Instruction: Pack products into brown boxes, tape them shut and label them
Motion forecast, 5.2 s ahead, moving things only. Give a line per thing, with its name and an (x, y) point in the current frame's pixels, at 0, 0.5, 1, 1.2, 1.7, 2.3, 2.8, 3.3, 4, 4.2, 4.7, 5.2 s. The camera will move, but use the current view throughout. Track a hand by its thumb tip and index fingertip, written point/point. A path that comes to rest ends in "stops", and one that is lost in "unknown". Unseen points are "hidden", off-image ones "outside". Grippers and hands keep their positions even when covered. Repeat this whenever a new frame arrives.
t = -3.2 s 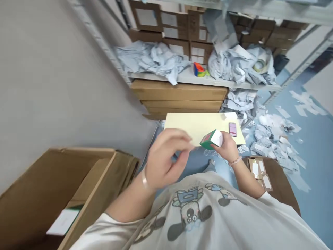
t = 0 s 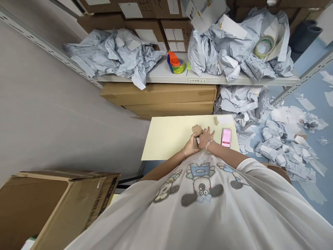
green and white product carton: (197, 139) (197, 135) (186, 135) (182, 135) (178, 138) (183, 134) (186, 133) (188, 125) (192, 132) (193, 133) (194, 137) (194, 136)
pale blue cylindrical bottle: hidden (200, 133) (215, 121) (215, 121) (214, 124) (209, 117) (218, 105) (221, 99) (204, 121) (205, 125) (197, 136) hidden
right hand: (199, 145)/(200, 134) (201, 136)/(203, 130) (230, 109)/(226, 109) (230, 111)/(225, 109) (225, 112)/(224, 112) (223, 110)/(221, 114) (220, 114)/(215, 116) (235, 110)/(238, 101) (213, 126)/(213, 116) (213, 129)/(210, 121) (203, 140)/(196, 134) (197, 139)/(192, 132)

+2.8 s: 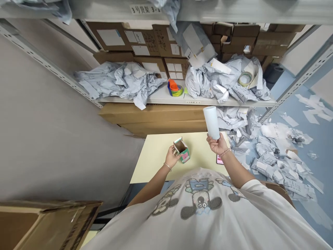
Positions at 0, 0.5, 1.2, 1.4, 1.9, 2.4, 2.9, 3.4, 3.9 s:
green and white product carton: (182, 151) (185, 142) (190, 148) (190, 150) (191, 153) (191, 153) (190, 153) (191, 154) (192, 155)
pale blue cylindrical bottle: (212, 124) (214, 118) (200, 138) (201, 142) (193, 153) hidden hidden hidden hidden
left hand: (184, 154)/(177, 146) (185, 147)/(179, 137) (190, 150)/(184, 140) unknown
right hand: (214, 131)/(210, 133) (227, 127)/(229, 120) (208, 143)/(208, 133) (208, 146)/(205, 138) (200, 157)/(192, 151) (194, 157)/(188, 149) (192, 155)/(189, 149) (195, 153)/(193, 152) (196, 155)/(193, 154)

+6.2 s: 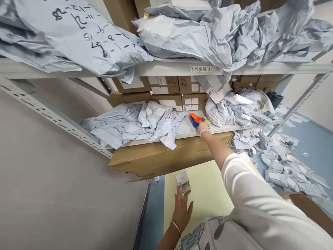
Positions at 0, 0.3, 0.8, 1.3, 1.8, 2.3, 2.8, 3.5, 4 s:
orange and blue tape dispenser: (197, 121) (203, 123) (236, 174) (235, 173) hidden hidden hidden hidden hidden
left hand: (187, 201)/(191, 192) (193, 202)/(196, 193) (208, 207)/(211, 200) (207, 236)/(209, 232) unknown
right hand: (198, 128)/(199, 122) (206, 134)/(206, 132) (237, 183)/(237, 182) (231, 184)/(226, 178) outside unknown

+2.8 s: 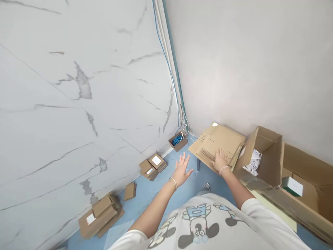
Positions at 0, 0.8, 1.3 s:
small brown shipping box: (224, 144) (221, 140) (242, 124)
left hand: (191, 169)/(190, 156) (191, 138)/(194, 133) (221, 115)/(225, 112)
right hand: (212, 161)/(217, 149) (215, 151)/(215, 145) (261, 137)/(260, 137)

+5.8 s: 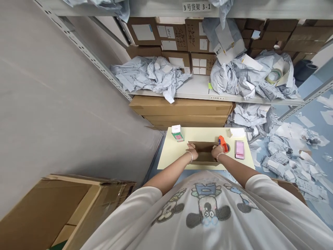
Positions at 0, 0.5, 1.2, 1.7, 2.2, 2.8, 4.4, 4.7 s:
orange and blue tape dispenser: (223, 144) (223, 144) (223, 144) (223, 144) (223, 144) (223, 144) (201, 149) (201, 150)
small brown shipping box: (204, 152) (205, 152) (204, 153) (204, 154) (205, 155) (205, 155) (204, 160) (204, 160)

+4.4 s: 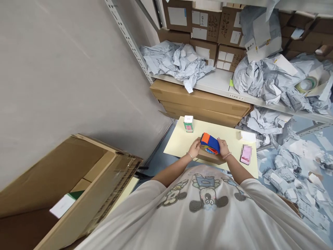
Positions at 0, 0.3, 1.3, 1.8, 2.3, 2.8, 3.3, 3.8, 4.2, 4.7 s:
orange and blue tape dispenser: (210, 144) (209, 145) (206, 145) (206, 144) (209, 144) (221, 147) (218, 146) (217, 145) (218, 145) (248, 153)
small brown shipping box: (210, 155) (210, 155) (207, 153) (207, 153) (207, 153) (207, 153) (207, 153) (207, 153) (211, 150) (216, 147)
left hand: (201, 143)/(204, 141) (202, 143)/(203, 140) (198, 138)/(196, 143) (196, 138)/(194, 140) (201, 138)/(196, 142) (191, 139)/(185, 142) (200, 143)/(196, 147) (197, 144)/(195, 143) (205, 157)/(208, 136) (204, 156)/(207, 137)
right hand: (218, 137)/(220, 146) (217, 138)/(222, 146) (212, 138)/(219, 146) (211, 140)/(219, 147) (214, 140)/(221, 147) (224, 143)/(232, 149) (222, 142)/(230, 148) (220, 142)/(229, 148) (220, 141)/(228, 148) (248, 151)/(259, 158)

